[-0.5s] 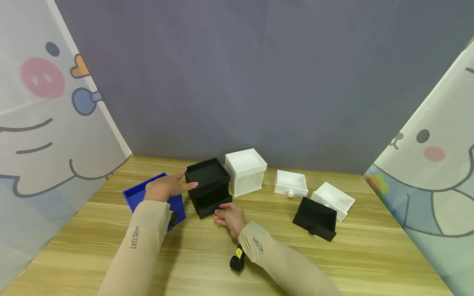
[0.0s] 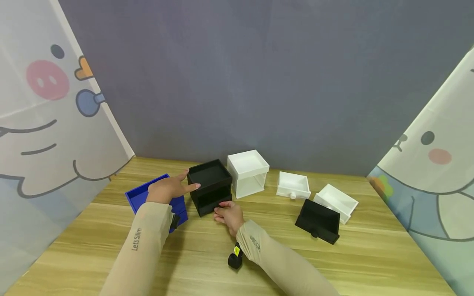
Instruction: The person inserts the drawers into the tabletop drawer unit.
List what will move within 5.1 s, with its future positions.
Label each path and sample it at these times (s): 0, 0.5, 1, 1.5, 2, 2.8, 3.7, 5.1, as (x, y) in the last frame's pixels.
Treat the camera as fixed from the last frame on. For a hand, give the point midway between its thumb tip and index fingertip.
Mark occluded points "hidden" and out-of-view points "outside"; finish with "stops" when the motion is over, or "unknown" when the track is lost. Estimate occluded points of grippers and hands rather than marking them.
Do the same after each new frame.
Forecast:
black drawer with knob: (318, 221) (318, 221) (318, 221) (318, 221) (318, 221) (318, 221) (317, 220) (293, 217)
right hand: (213, 211) (212, 209) (217, 211) (237, 217) (272, 229) (323, 238) (315, 236) (292, 237)

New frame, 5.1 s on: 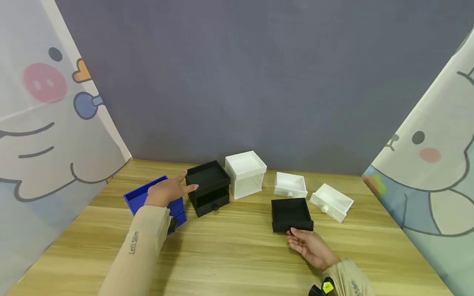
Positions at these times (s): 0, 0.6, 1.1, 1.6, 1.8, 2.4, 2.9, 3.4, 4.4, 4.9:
black drawer with knob: (291, 215) (272, 216) (257, 220) (245, 217) (241, 215) (229, 210) (225, 208) (220, 207) stops
right hand: (291, 235) (273, 239) (260, 244) (247, 241) (242, 239) (227, 233) (224, 231) (220, 230) stops

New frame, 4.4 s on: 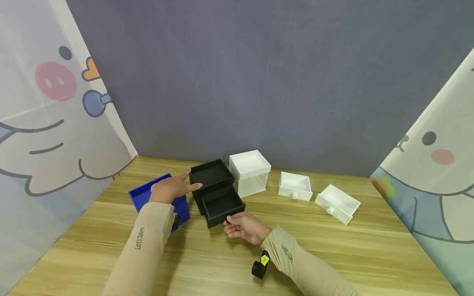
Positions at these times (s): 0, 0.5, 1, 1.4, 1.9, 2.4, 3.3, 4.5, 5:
black drawer with knob: (223, 206) (223, 206) (223, 205) (222, 205) (221, 202) (221, 200) (220, 199) (218, 196) (218, 194)
right hand: (222, 227) (223, 226) (222, 225) (222, 224) (220, 219) (218, 216) (221, 210) (216, 201) (216, 198)

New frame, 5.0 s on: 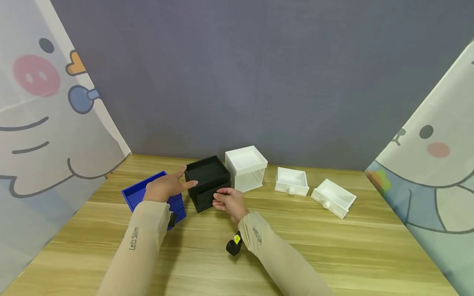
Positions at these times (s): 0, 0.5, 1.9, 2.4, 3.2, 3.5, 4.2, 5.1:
white drawer with knob: (292, 181) (292, 181) (292, 181) (292, 181) (290, 183) (287, 186) (272, 199) (257, 197)
left hand: (187, 177) (187, 177) (227, 155) (231, 160) stops
right hand: (212, 197) (210, 194) (302, 199) (294, 197) (288, 196) (288, 202) (279, 218) (264, 214)

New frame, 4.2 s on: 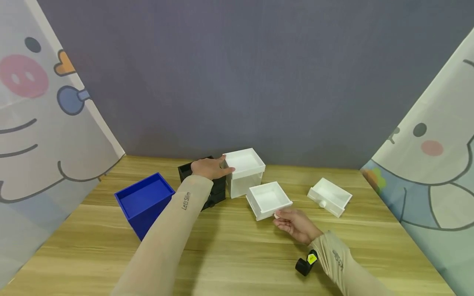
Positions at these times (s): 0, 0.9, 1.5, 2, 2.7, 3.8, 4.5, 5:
white drawer with knob: (269, 200) (254, 198) (251, 199) (251, 200) (252, 198) (251, 197) (249, 192) (248, 190)
right hand: (276, 219) (261, 214) (256, 216) (255, 215) (256, 213) (256, 213) (254, 207) (250, 204)

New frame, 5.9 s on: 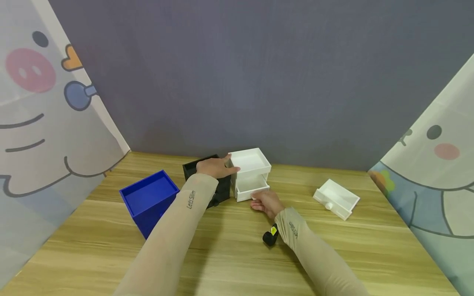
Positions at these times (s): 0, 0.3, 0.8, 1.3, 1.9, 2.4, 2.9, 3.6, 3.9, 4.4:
right hand: (251, 198) (250, 196) (249, 195) (249, 194) (253, 193) (277, 199) (301, 205) (333, 210) stops

